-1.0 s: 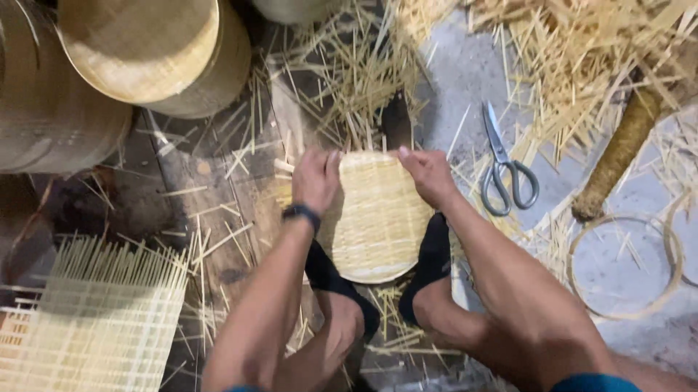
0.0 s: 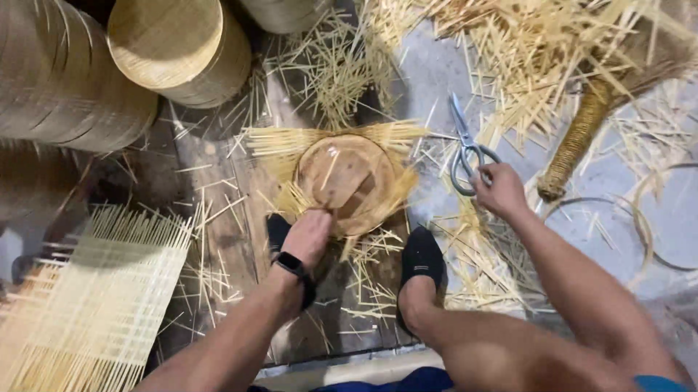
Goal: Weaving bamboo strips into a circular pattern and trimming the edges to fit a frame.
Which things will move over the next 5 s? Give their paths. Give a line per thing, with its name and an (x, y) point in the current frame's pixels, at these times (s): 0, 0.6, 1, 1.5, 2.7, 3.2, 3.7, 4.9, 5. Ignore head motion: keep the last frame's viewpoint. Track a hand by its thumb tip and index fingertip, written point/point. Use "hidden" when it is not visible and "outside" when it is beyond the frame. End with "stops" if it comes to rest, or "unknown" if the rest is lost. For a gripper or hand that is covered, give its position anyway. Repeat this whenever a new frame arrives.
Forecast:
round woven bamboo tray with wooden mold: (345, 185) (359, 187) (360, 193) (357, 196) (361, 201) (364, 207) (363, 207) (358, 204) (354, 204)
large metal scissors: (468, 147) (477, 188) (418, 186) (423, 185) (427, 172) (429, 173) (420, 165) (423, 173) (424, 175)
left hand: (324, 239)/(329, 227) (370, 222)/(371, 167) (394, 210)/(337, 167) (377, 215)/(345, 163) (385, 224)/(354, 170) (370, 231)/(342, 178) (357, 240)/(365, 183) (359, 246)/(380, 208) (368, 241)/(379, 199)
right hand: (470, 185)/(477, 181) (462, 211)/(473, 206) (425, 201)/(439, 184) (431, 197)/(450, 195) (440, 186)/(448, 176) (436, 181)/(449, 174) (433, 182)/(444, 183) (431, 186)/(444, 177) (431, 189)/(443, 176)

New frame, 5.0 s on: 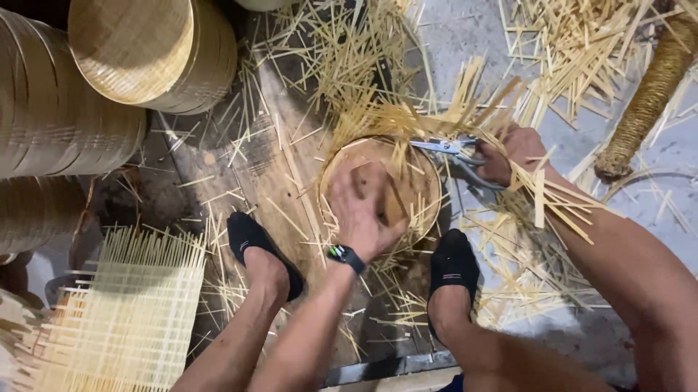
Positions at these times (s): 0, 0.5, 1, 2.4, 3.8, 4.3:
round woven bamboo tray with wooden mold: (381, 196) (383, 194) (386, 200) (393, 216) (391, 191) (406, 188)
large metal scissors: (460, 151) (449, 153) (436, 153) (535, 105) stops
left hand: (402, 236)/(409, 189) (398, 210)/(357, 163) (395, 231)/(386, 167) (399, 152)/(382, 153) (356, 229)/(349, 214) (372, 194)/(365, 168)
right hand: (470, 162)/(484, 144) (475, 164)/(470, 155) (468, 171)/(477, 161) (438, 192)/(445, 192) (441, 211)/(449, 201) (407, 230)/(432, 173)

